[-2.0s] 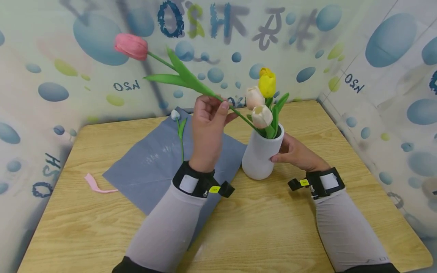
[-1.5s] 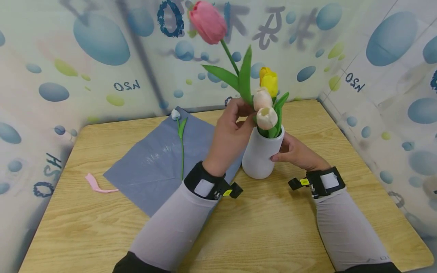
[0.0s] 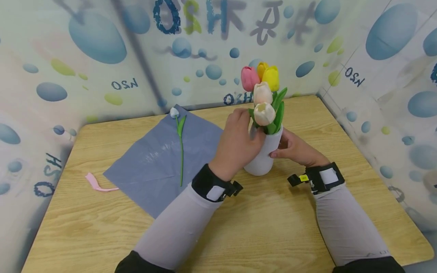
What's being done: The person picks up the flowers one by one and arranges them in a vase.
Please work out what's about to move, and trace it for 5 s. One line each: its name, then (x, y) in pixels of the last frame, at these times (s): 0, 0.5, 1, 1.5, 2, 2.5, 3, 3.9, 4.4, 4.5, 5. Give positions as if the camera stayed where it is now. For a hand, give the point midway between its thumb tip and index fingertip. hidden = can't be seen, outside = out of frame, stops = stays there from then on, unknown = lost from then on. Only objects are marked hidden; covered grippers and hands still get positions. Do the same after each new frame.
pale blue tulip: (181, 140) (181, 140) (181, 140) (181, 140) (180, 139) (179, 139) (178, 139) (182, 125) (176, 113) (176, 113) (173, 107)
left hand: (253, 123) (227, 117) (183, 122) (176, 135) (178, 142) (177, 143) (175, 142) (181, 128) (181, 120) stops

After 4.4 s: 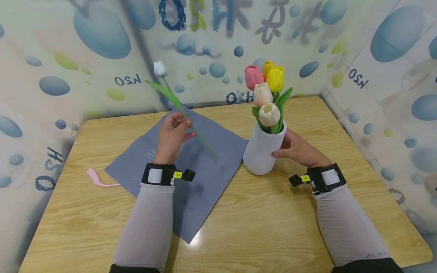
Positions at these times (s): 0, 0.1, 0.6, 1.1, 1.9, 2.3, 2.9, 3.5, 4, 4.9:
pale blue tulip: (182, 111) (182, 111) (179, 105) (175, 103) (182, 99) (187, 90) (198, 73) (237, 72) (257, 65) (256, 82)
left hand: (185, 118) (185, 117) (184, 115) (182, 111) (188, 102) (193, 94) (212, 84) (244, 95) (256, 101) (251, 108)

